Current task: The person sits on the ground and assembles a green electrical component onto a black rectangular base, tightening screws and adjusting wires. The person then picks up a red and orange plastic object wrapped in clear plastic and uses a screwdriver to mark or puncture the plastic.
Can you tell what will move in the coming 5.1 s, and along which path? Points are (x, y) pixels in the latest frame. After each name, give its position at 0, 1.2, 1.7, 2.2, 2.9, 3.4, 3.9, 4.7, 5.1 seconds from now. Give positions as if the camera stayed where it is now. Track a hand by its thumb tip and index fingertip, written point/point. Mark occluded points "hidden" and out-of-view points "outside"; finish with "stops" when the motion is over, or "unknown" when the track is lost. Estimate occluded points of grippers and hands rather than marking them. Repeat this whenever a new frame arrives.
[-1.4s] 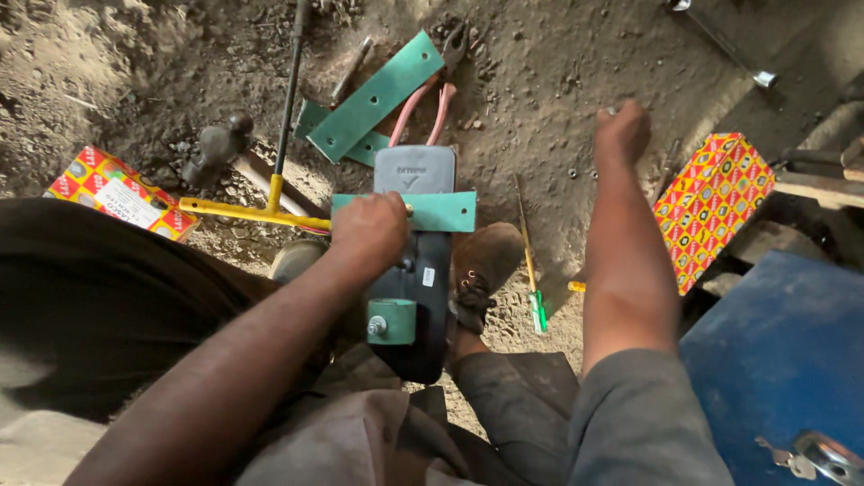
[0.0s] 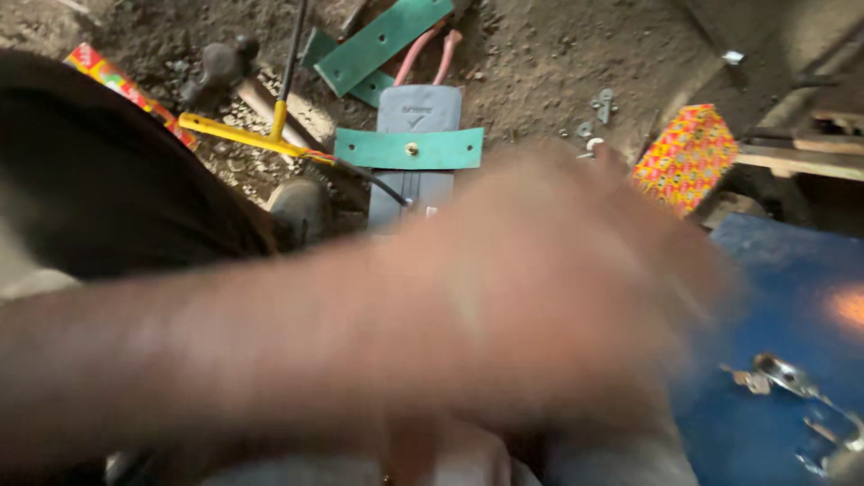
black rectangular lamp base: (413, 189) (413, 189) (413, 189) (413, 189) (404, 209) (405, 213) (404, 214) (385, 213) (380, 214)
green strap with holes: (409, 149) (409, 149) (409, 149) (409, 149) (370, 139) (361, 143) (357, 144) (372, 161) (375, 167)
left hand: (579, 320)/(686, 268) (394, 170)/(402, 157) (426, 191)/(425, 183) (424, 108)/(425, 101) (442, 139)/(445, 134) (454, 132)/(443, 127) (463, 111)/(441, 113) (421, 122)/(438, 125) (429, 116)/(435, 116)
right hand: (603, 129)/(598, 136) (390, 181)/(412, 155) (410, 190)/(462, 148) (469, 160)/(479, 147) (454, 160)/(466, 130) (448, 161)/(463, 132) (449, 156)/(449, 135) (454, 123)/(417, 112) (435, 119)/(416, 95)

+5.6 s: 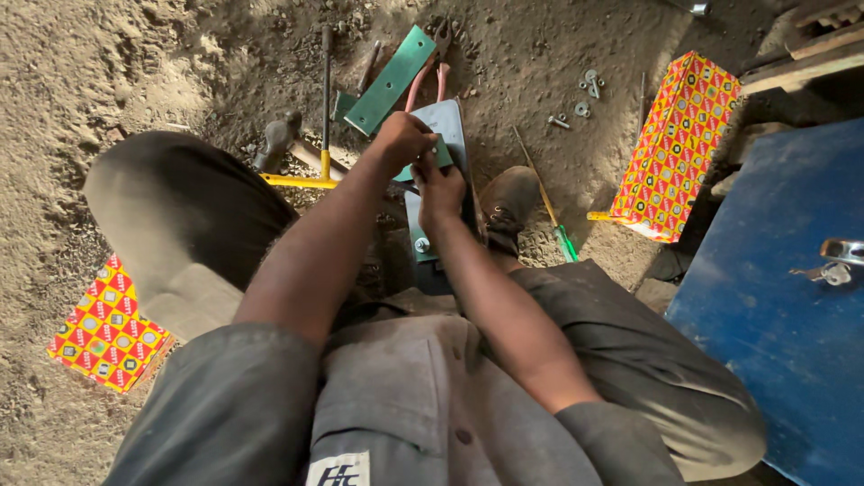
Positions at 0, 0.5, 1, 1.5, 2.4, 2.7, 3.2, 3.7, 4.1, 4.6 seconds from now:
black rectangular lamp base: (424, 209) (425, 207) (437, 200) (436, 202) (434, 203) (432, 202) (434, 199) (437, 197) (435, 197) (431, 200)
green strap with holes: (435, 155) (430, 154) (429, 154) (429, 149) (412, 157) (423, 153) (433, 146) (439, 138) (433, 143) (426, 147)
left hand: (441, 136)/(435, 136) (435, 137)/(436, 136) (436, 137)/(440, 138) (438, 142)/(442, 139) (394, 144)/(385, 143) (412, 138)/(414, 140) (443, 145)/(435, 135) (448, 131)/(444, 119) (438, 135)/(442, 124) (428, 134)/(427, 133)
right hand: (428, 138)/(426, 138) (419, 142)/(422, 145) (430, 153)/(467, 146) (426, 159)/(451, 147) (424, 161)/(438, 129) (428, 158)/(436, 133) (436, 140)/(436, 127) (446, 146)/(451, 124) (447, 150)/(446, 133) (437, 155)/(427, 131)

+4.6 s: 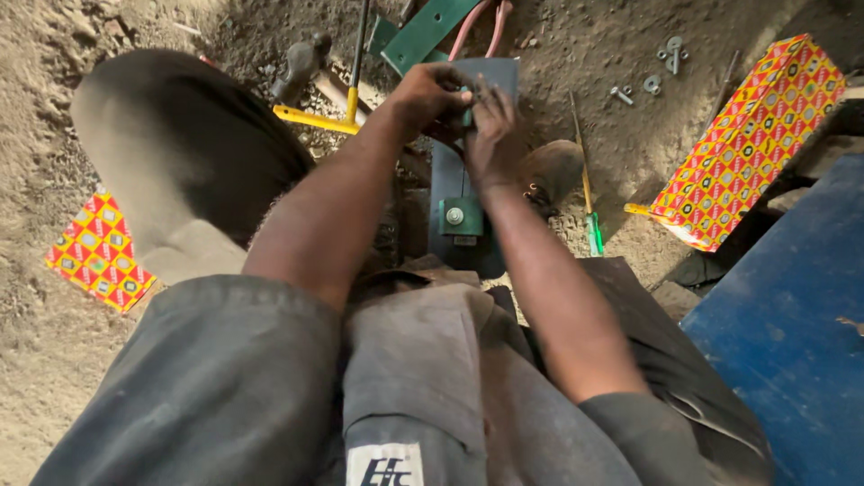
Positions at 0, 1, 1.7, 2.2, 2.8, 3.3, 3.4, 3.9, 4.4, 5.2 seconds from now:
black rectangular lamp base: (462, 173) (472, 174) (476, 172) (521, 186) (548, 218) (560, 218) (560, 216) stops
green strap with holes: (467, 111) (499, 118) (502, 111) (473, 107) (484, 168) (487, 166) (492, 165) (490, 176) (491, 183) (494, 187)
left hand: (471, 93)/(469, 91) (511, 106)/(490, 94) (510, 86)/(501, 90) (463, 92)/(469, 108) (477, 147)/(482, 152) (485, 154)/(491, 156) (489, 154)/(493, 158) (494, 148)/(484, 160) (500, 153)/(490, 169) (506, 157)/(508, 167)
right hand: (476, 118)/(470, 89) (509, 125)/(504, 106) (513, 119)/(513, 117) (494, 102)/(486, 100) (475, 193)/(489, 159) (485, 187)/(492, 154) (488, 184)/(490, 155) (506, 157)/(497, 161) stops

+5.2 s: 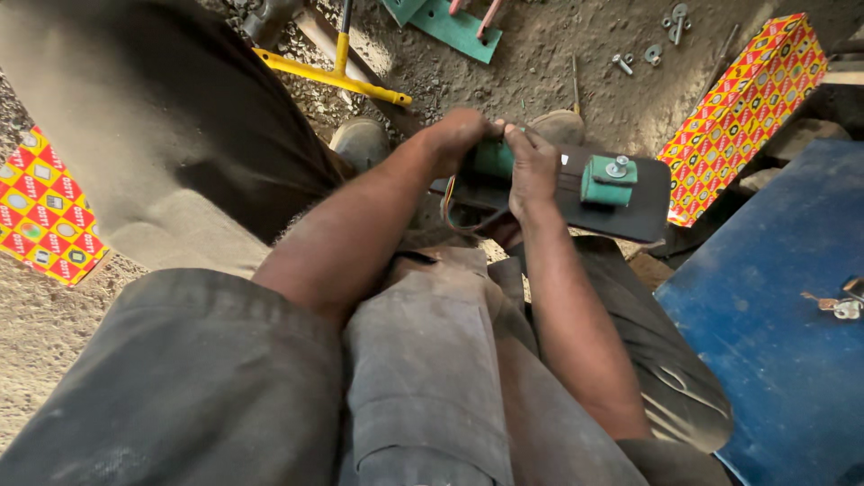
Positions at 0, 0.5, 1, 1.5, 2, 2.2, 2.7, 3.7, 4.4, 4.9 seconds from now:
left hand: (505, 124)/(507, 136) (507, 125)/(509, 135) (507, 120)/(499, 130) (506, 114)/(485, 135) (504, 108)/(494, 129) (503, 110)/(481, 126) (502, 109)/(477, 117) (508, 114)/(506, 126) stops
right hand: (509, 128)/(502, 122) (512, 126)/(526, 119) (515, 128)/(512, 137) (510, 119)/(512, 125) (508, 123)/(502, 144) (509, 118)/(505, 144) (509, 115)/(504, 140) (506, 115)/(504, 142) (518, 119)/(505, 131) (506, 129)/(500, 133)

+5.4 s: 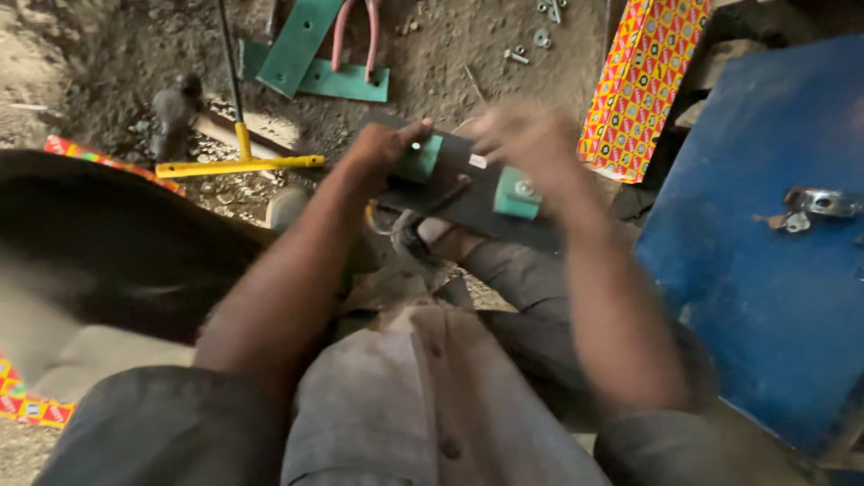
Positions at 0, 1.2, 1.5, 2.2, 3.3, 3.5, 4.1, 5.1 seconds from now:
black rectangular lamp base: (466, 189) (463, 170) (465, 171) (459, 156) (455, 152) (453, 144) (450, 153) (456, 144)
green strap with holes: (420, 157) (438, 142) (441, 155) (448, 131) (449, 121) hidden hidden (448, 129)
metal washer: (541, 38) (513, 38) (431, 120) hidden hidden hidden hidden hidden
left hand: (422, 128)/(410, 154) (443, 109)/(427, 142) (432, 109)/(412, 128) (432, 76)/(430, 110) (445, 100)/(439, 119) (433, 92)/(439, 120) (448, 103)/(454, 129) (446, 112)/(438, 129)
right hand: (485, 124)/(477, 125) (519, 36)/(521, 28) (437, 118)/(437, 110) (459, 124)/(460, 110) (452, 117)/(467, 116) (450, 109)/(468, 118) (448, 111)/(466, 121) (472, 142)/(471, 119)

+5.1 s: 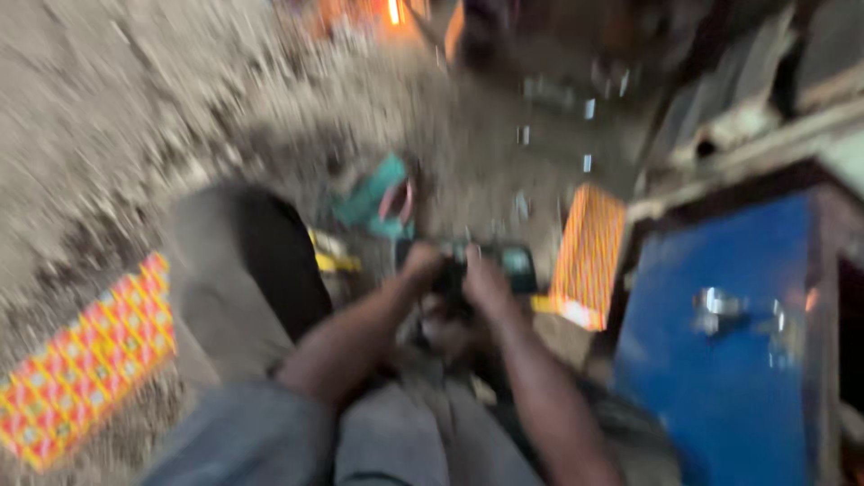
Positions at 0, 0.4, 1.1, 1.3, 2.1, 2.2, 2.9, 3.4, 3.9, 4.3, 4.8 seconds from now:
black rectangular lamp base: (459, 267) (464, 268) (471, 270) (471, 270) (465, 270) (467, 270) (472, 271) (471, 269) (471, 269) (473, 269) (526, 274)
green strap with holes: (454, 257) (455, 263) hidden hidden (453, 260) (449, 260) (458, 261) (454, 261) (450, 259) (428, 250) (462, 251)
metal washer: hidden (456, 255) hidden hidden (453, 257) (449, 256) (459, 257) (454, 257) (451, 255) (427, 238) (458, 235)
left hand: (453, 242)/(446, 255) (450, 246)/(450, 257) (441, 246)/(445, 259) (443, 249)/(446, 262) (445, 245)/(445, 257) (444, 244)/(444, 257) (449, 248)/(443, 255) (446, 247)/(440, 255) (443, 242)/(442, 254) (425, 226)/(417, 242) (456, 226)/(463, 241)
right hand: (471, 268)/(470, 254) (475, 272)/(477, 265) (447, 246)/(457, 263) (453, 246)/(462, 248) (512, 252)/(522, 241) (523, 263)/(532, 255) (522, 254)/(544, 266) (507, 277)/(536, 276) (544, 250)/(559, 262) (542, 259)/(551, 255) (557, 252)/(544, 246)

